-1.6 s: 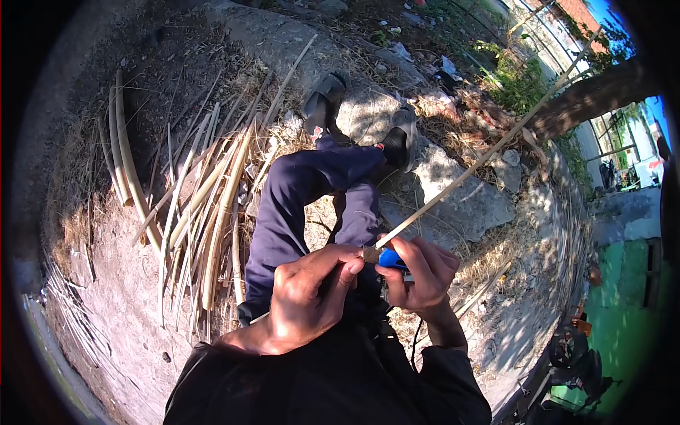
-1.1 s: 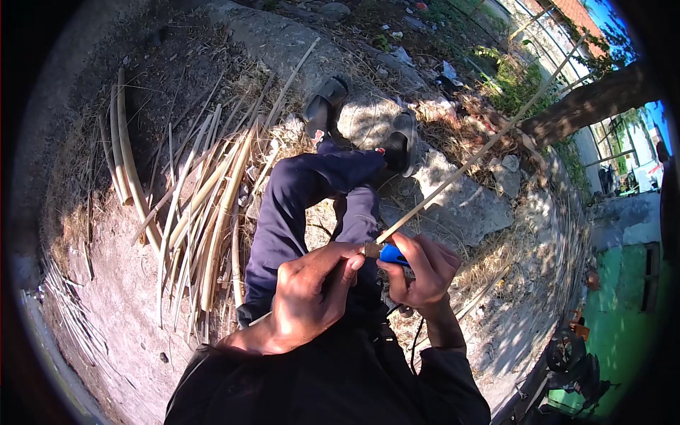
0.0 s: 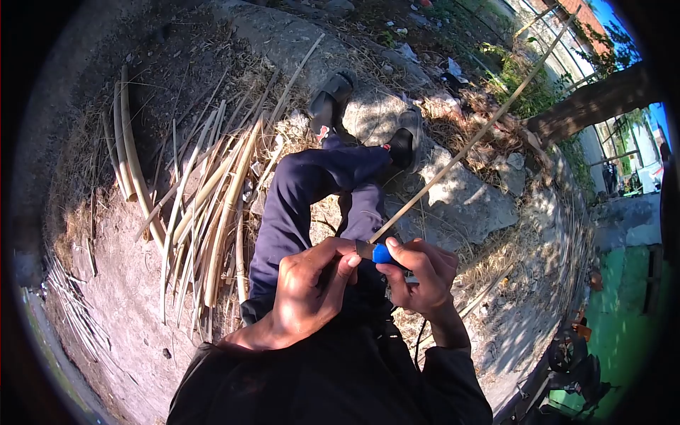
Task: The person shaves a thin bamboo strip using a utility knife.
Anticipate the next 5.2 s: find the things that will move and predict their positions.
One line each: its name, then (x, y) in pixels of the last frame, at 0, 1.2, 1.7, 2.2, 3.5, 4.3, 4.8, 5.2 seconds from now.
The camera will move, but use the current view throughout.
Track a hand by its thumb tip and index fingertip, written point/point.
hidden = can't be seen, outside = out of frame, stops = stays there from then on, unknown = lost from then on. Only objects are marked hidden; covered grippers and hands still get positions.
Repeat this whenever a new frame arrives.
thin bamboo strip: (459, 156) (451, 151) (449, 154) (449, 152) (503, 136) (474, 182) (468, 166) (421, 183)
blue utility knife: (384, 254) (373, 248) (409, 221) (449, 188) (463, 212) (393, 277) (395, 266) (498, 153)
left hand: (358, 257)/(356, 254) (344, 254)/(345, 260) (344, 257)/(347, 259) (330, 261)/(330, 259) (380, 249)/(383, 254) (341, 294)/(360, 290) (338, 289)/(350, 295) (314, 288)/(320, 285)
right hand: (378, 262)/(390, 247) (367, 258)/(380, 243) (397, 228)/(411, 213) (438, 190)/(450, 181) (425, 217)/(422, 204) (382, 285)/(402, 256) (388, 269)/(403, 246) (495, 154)/(494, 151)

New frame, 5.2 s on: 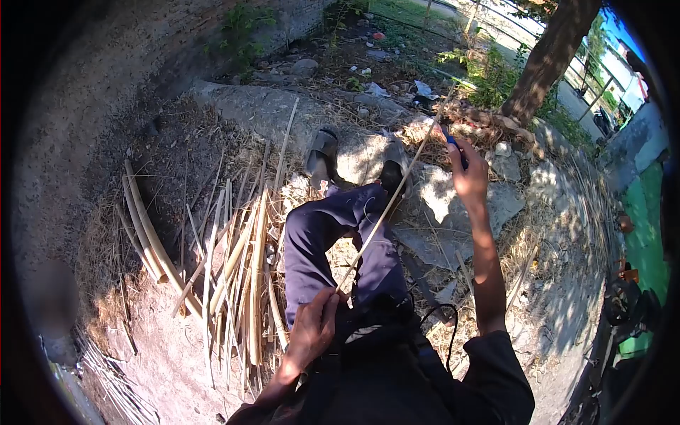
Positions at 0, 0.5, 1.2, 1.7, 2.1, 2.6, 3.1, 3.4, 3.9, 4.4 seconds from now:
thin bamboo strip: (396, 192) (416, 172) (427, 191) (424, 180) (428, 181) (440, 190) (451, 194) (448, 189) (439, 195) (438, 193)
blue utility knife: (455, 146) (416, 226) (453, 192) (382, 271) (384, 270) (416, 246) (460, 211) (459, 204) (446, 213) (406, 250)
left hand: (336, 299)/(341, 297) (351, 266)/(364, 278) (349, 290)/(351, 288) (359, 283)/(364, 287) (366, 283)/(365, 290) (364, 295)/(366, 301) (355, 301)/(358, 303) (348, 293)/(348, 295) (386, 269)/(374, 249) (376, 270)/(379, 270)
right hand: (452, 147)/(452, 145) (385, 232)/(389, 218) (431, 195)/(420, 186) (373, 281)/(378, 256) (378, 279)/(386, 254) (403, 251)/(409, 229) (434, 217)/(433, 205) (433, 209)/(428, 204) (414, 225)/(410, 215) (392, 259)/(400, 236)

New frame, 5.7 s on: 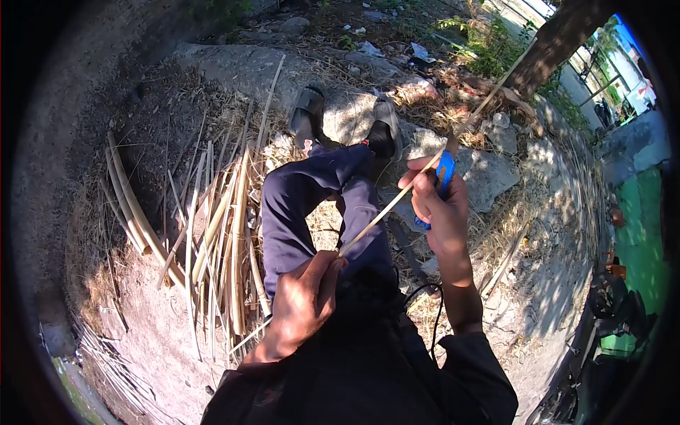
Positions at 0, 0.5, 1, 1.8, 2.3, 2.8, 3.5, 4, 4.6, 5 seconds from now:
thin bamboo strip: (425, 169) (428, 178) (423, 166) (408, 176) (404, 186) (406, 173) (412, 162) (419, 169) (398, 175) (371, 178)
blue utility knife: (444, 173) (453, 178) (382, 236) (466, 130) (438, 175) (449, 183) (371, 238) (391, 230) (429, 164) (467, 142)
left hand: (339, 262)/(338, 258) (357, 244)/(357, 236) (355, 250)/(354, 239) (321, 274)/(323, 267) (337, 253)/(337, 240) (332, 248)/(334, 244) (338, 247)/(341, 247) (342, 257)/(343, 259) (324, 270)/(324, 272) (301, 269)/(304, 271)
right hand: (419, 175)/(409, 159) (426, 184)/(415, 171) (373, 243)/(374, 215) (467, 135)/(454, 128) (405, 179)/(404, 164) (440, 178)/(438, 152) (363, 250)/(377, 231) (378, 238)/(398, 220) (423, 168)/(433, 162) (471, 129)/(459, 131)

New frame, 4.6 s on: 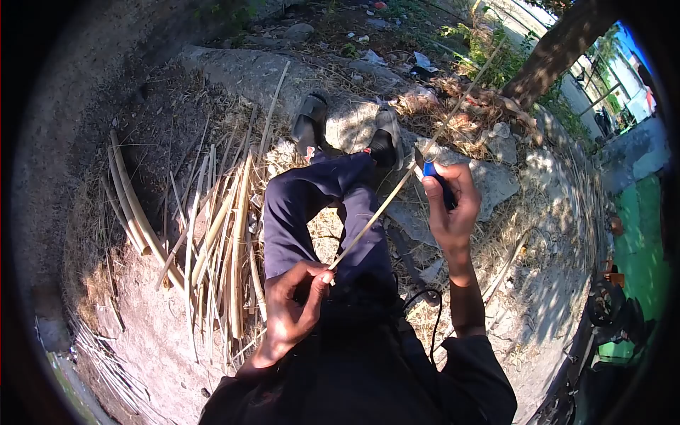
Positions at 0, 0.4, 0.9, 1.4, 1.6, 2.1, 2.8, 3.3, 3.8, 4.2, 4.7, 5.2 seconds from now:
thin bamboo strip: (402, 184) (375, 186) (409, 176) (421, 190) (422, 192) (428, 186) (418, 185) (390, 181) (369, 187) (345, 184) (404, 176) (424, 188)
blue utility knife: (431, 173) (467, 152) (444, 170) (462, 176) (457, 195) (384, 250) (407, 220) (430, 157) (439, 114) (463, 166) (450, 159) (471, 173)
left hand: (328, 273)/(328, 276) (305, 273)/(307, 275) (328, 265)/(330, 271) (339, 266)/(335, 263) (340, 262)/(341, 262) (349, 262)/(350, 252) (331, 269)/(336, 257) (312, 274)/(315, 261) (297, 275)/(302, 264) (289, 265)/(291, 261) (328, 256)/(332, 256) (343, 263)/(335, 237)
right hand: (425, 177)/(435, 171) (471, 140)/(460, 141) (419, 171)/(411, 165) (430, 176)/(428, 169) (457, 195)/(441, 173) (373, 259)/(384, 233) (393, 224)/(403, 207) (423, 162)/(428, 152) (438, 117)/(439, 117) (468, 146)/(457, 151) (423, 157)/(417, 150) (450, 174)/(447, 161)

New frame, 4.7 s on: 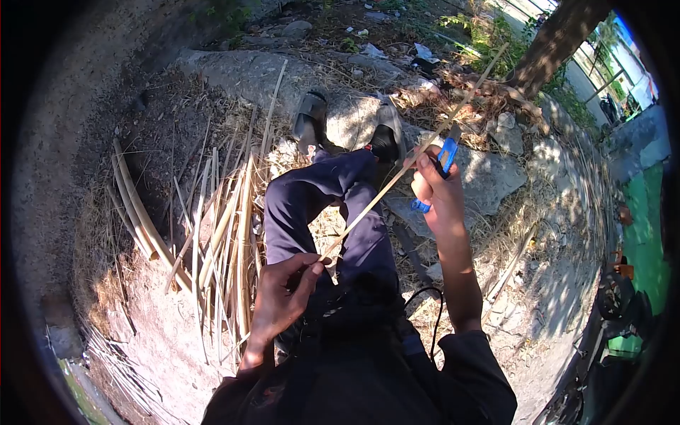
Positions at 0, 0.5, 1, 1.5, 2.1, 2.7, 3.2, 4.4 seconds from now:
thin bamboo strip: (396, 178) (415, 193) (420, 194) (411, 180) (417, 193) (421, 210) (423, 192) (433, 197)
blue utility knife: (446, 157) (468, 174) (471, 182) (397, 240) (431, 223) (468, 196) (380, 265) (391, 254)
left hand: (319, 264)/(324, 263) (331, 273)/(322, 247) (334, 263)/(330, 259) (338, 258)/(336, 253) (346, 263)/(344, 255) (330, 277)/(328, 269) (343, 270)/(339, 265) (338, 283)/(336, 280)
right hand: (418, 157)/(411, 149) (445, 176)/(441, 162) (460, 182)/(443, 167) (383, 249)/(387, 216) (395, 229)/(399, 206) (444, 201)/(429, 190) (362, 274)/(369, 246) (377, 259)/(384, 235)

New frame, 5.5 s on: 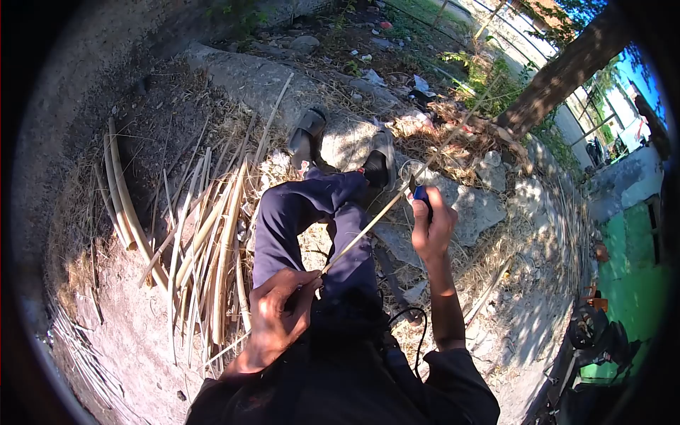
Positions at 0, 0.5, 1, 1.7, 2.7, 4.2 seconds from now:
thin bamboo strip: (393, 202) (406, 203) (411, 207) (411, 197) (414, 197) (379, 220)
blue utility knife: (421, 195) (429, 212) (419, 239) (462, 215) (407, 244) (437, 243)
left hand: (320, 281)/(317, 280) (318, 277)/(317, 272) (330, 271)/(327, 267) (319, 273)/(317, 270) (360, 252)/(361, 248) (327, 263)/(331, 264)
right hand: (415, 197)/(418, 192) (403, 213)/(408, 202) (377, 254)/(380, 237) (439, 205)/(432, 198) (390, 251)/(402, 230) (431, 238)/(426, 241)

